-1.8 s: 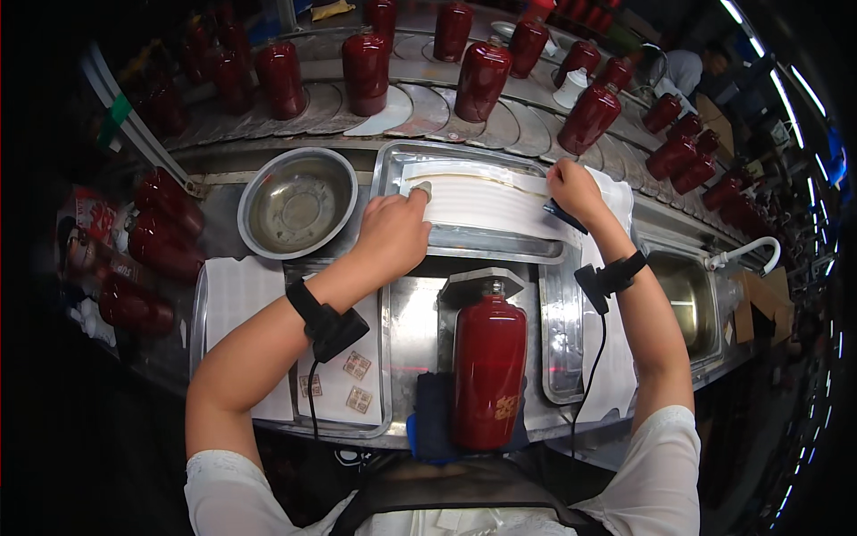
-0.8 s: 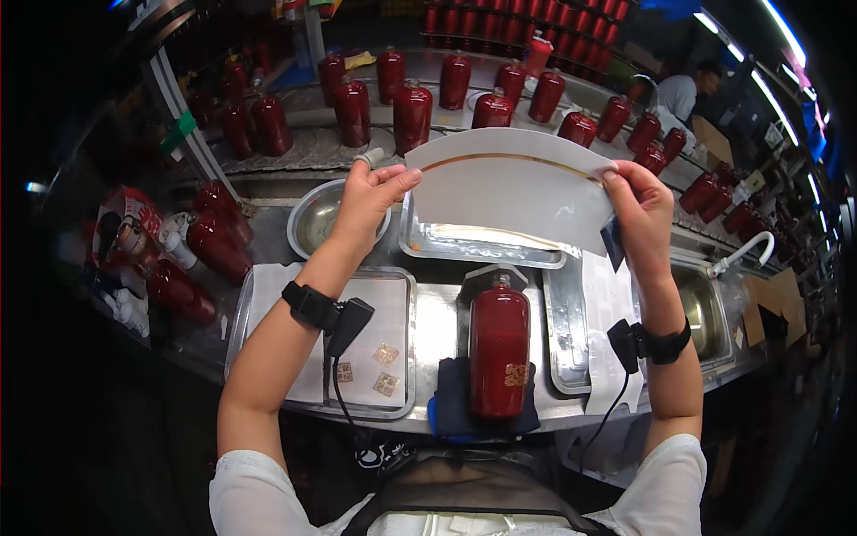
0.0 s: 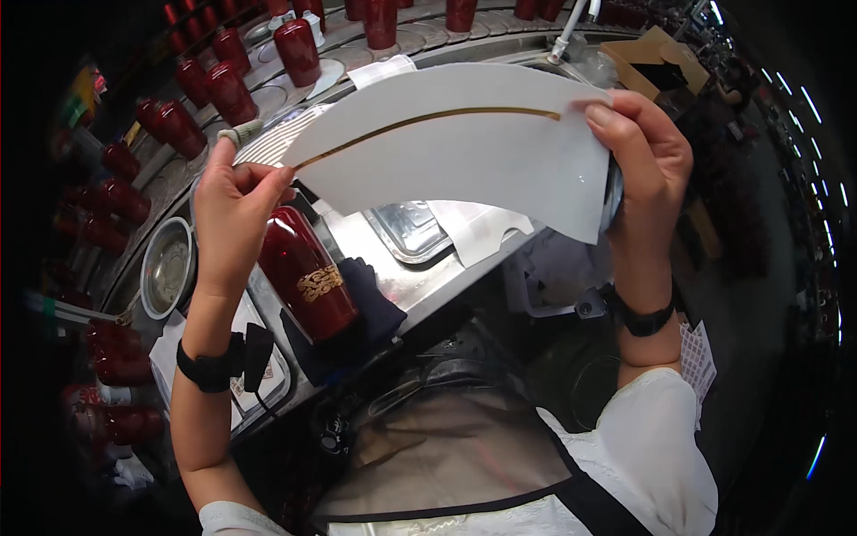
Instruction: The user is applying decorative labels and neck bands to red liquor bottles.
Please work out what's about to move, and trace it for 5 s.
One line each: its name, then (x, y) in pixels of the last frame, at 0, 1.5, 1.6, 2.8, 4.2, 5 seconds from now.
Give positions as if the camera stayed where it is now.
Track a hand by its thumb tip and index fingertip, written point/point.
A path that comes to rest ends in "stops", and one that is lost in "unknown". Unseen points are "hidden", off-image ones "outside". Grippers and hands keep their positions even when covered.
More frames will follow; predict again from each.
thin gold band strip: (426, 117) (353, 288) (354, 298) (362, 314) (346, 326) (350, 326)
small blue scraper: (612, 198) (457, 279) (447, 287) (422, 327) hidden hidden
left hand: (286, 166)/(266, 149) (332, 294)/(312, 227) (332, 309)/(311, 249) (336, 325)/(283, 285) (328, 333)/(280, 287) (332, 346)/(290, 303)
right hand: (599, 111)/(581, 104) (391, 276)/(391, 281) (385, 281)/(390, 286) (385, 296)/(394, 300) (359, 314)/(386, 303) (356, 317)/(385, 301)

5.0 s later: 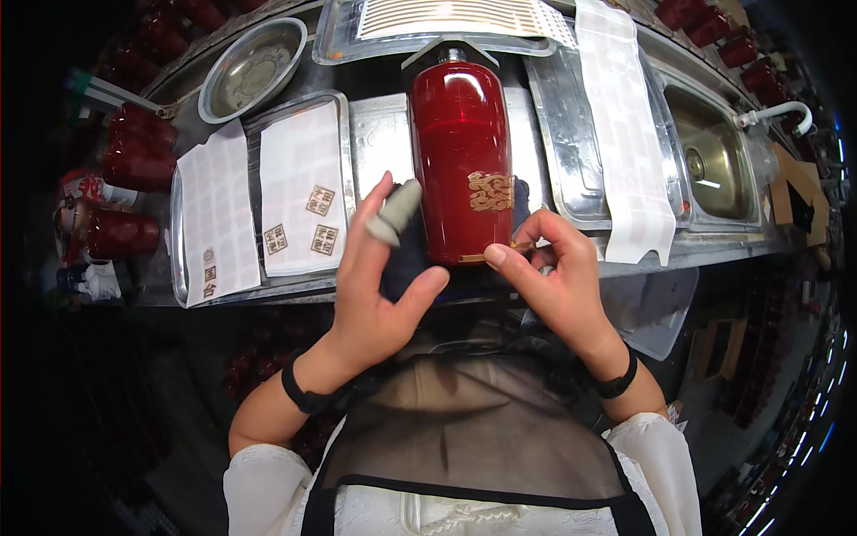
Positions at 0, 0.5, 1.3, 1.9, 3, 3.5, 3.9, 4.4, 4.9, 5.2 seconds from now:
red liquor bottle: (462, 158) (462, 158) (461, 135) (462, 155) (462, 155) (465, 156) (466, 142) (462, 154) stops
thin gold band strip: (470, 259) (478, 254) (484, 257) (488, 259) (486, 262) (496, 257) (491, 257) stops
left hand: (443, 275)/(417, 193) (438, 306)/(446, 263) (493, 251)/(508, 211) (428, 291)/(434, 252) (447, 282)/(444, 227) (437, 284)/(459, 252) (492, 260)/(506, 233) (432, 292)/(437, 255) (468, 271)/(489, 252) (455, 264)/(455, 205)
right hand: (487, 255)/(525, 254) (491, 249)/(525, 252) (525, 247)/(525, 248) (537, 265)/(542, 269) (535, 271)/(545, 273) (537, 257)/(546, 264) (530, 252)/(536, 257) (534, 260)/(541, 265) (530, 255)/(535, 258) (526, 256)/(531, 259)

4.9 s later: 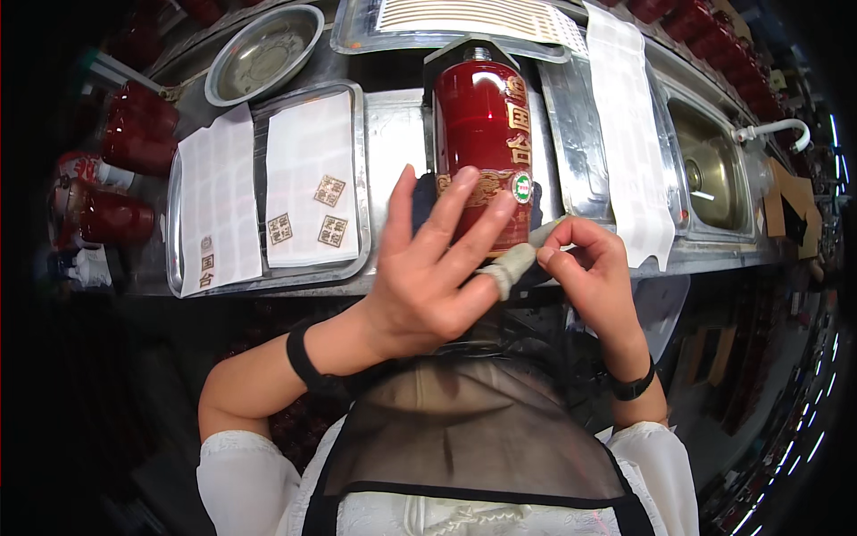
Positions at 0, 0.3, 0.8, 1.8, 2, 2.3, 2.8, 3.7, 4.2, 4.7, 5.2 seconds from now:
left hand: (484, 267)/(506, 249) (471, 260)/(477, 200) (452, 283)/(470, 252) (440, 286)/(446, 250) (449, 281)/(461, 249) (489, 270)/(509, 252) (452, 275)/(452, 226) (480, 259)/(490, 205) (444, 282)/(455, 251) (503, 259)/(515, 242) (442, 287)/(446, 251)

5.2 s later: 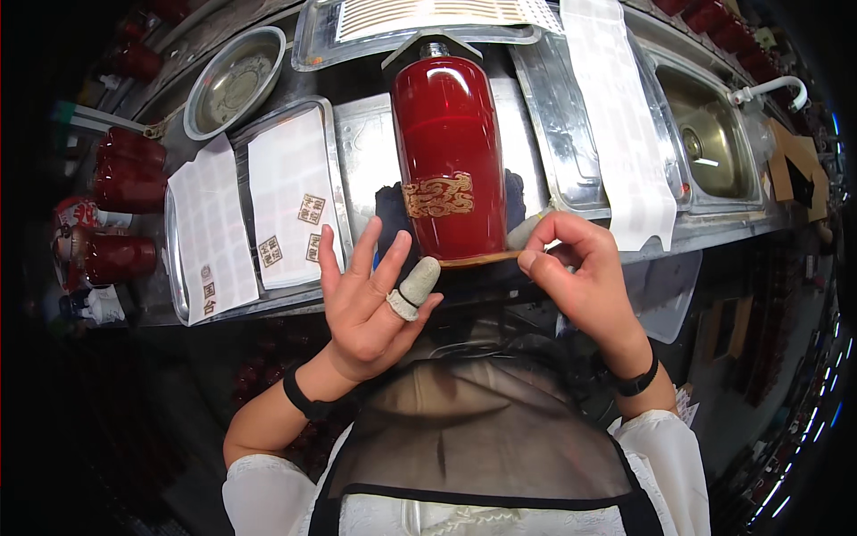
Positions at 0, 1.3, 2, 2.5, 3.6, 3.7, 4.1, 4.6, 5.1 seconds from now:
thin gold band strip: (477, 259) (488, 255) (473, 259) (487, 257) (468, 258) (477, 256) (489, 255) (492, 250) hidden
left hand: (429, 294)/(425, 260) (440, 287)/(449, 260) (453, 282)/(439, 216) (438, 288)/(451, 260) (459, 273)/(437, 193) (443, 298)/(429, 238) (439, 296)/(440, 262) (439, 290)/(446, 262) (433, 286)/(445, 259)
right hand: (527, 256)/(533, 259) (526, 252)/(528, 255) (509, 257)/(513, 259) (514, 257)/(521, 261) (499, 263)/(514, 243) (475, 264)/(510, 232) (473, 259)/(508, 231) (491, 256)/(505, 235) (490, 254)/(506, 234)

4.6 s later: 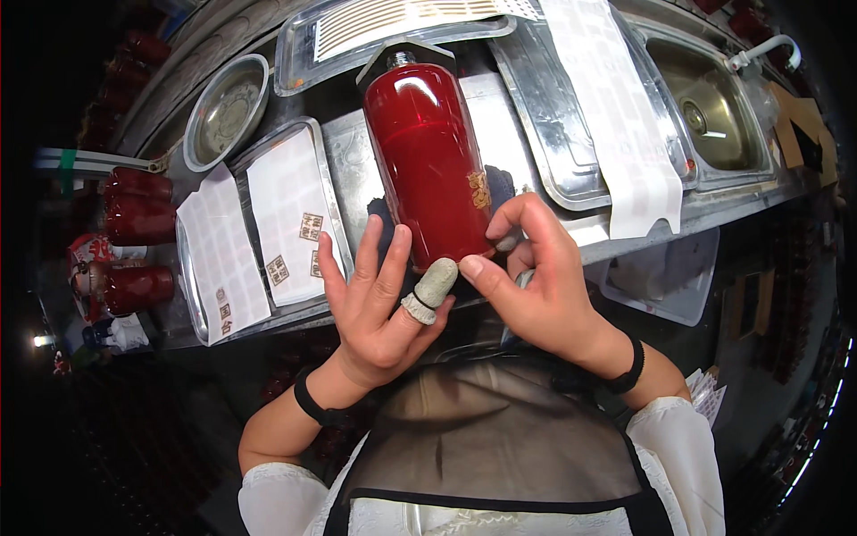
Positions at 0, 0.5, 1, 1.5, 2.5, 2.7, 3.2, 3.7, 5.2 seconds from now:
red liquor bottle: (428, 161) (428, 161) (432, 165) (418, 134) (414, 142) (404, 134) (409, 165) (413, 164) (416, 164)
thin gold band strip: (485, 252) hidden hidden hidden hidden hidden (431, 266) stops
left hand: (438, 296)/(440, 268) (432, 292)/(438, 265) (440, 289)/(453, 264) (473, 283)/(476, 255) (471, 250)/(466, 231) (460, 248)/(442, 194) (453, 264)/(365, 176) (441, 271)/(366, 181) (284, 221)/(245, 207)
right hand: (482, 258)/(495, 235) (480, 257)/(496, 234) (497, 256)/(500, 237) (517, 243)/(519, 222) (516, 285)/(509, 261) (497, 302)/(483, 283) (500, 299)/(487, 273) (501, 304)/(490, 280) (553, 248)/(547, 232)

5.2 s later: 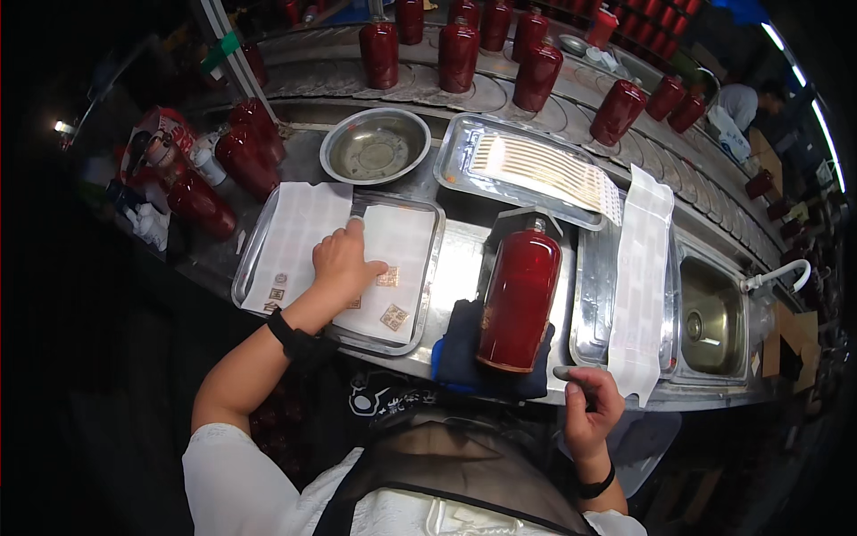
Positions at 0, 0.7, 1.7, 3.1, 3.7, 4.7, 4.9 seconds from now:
square gold character decal: (387, 276) (354, 256) (524, 290) stops
left hand: (380, 267)/(357, 234) (344, 242)/(338, 223) (499, 264)/(492, 234) (514, 273)/(499, 232) (525, 278)/(505, 234) (519, 293)/(500, 238) (520, 293)/(501, 237)
right hand: (572, 385)/(574, 373) (564, 368)/(564, 357) (541, 290)/(564, 269) (558, 290)/(568, 268) (541, 286)/(568, 265) (542, 293)/(567, 266) (542, 293)/(567, 266)

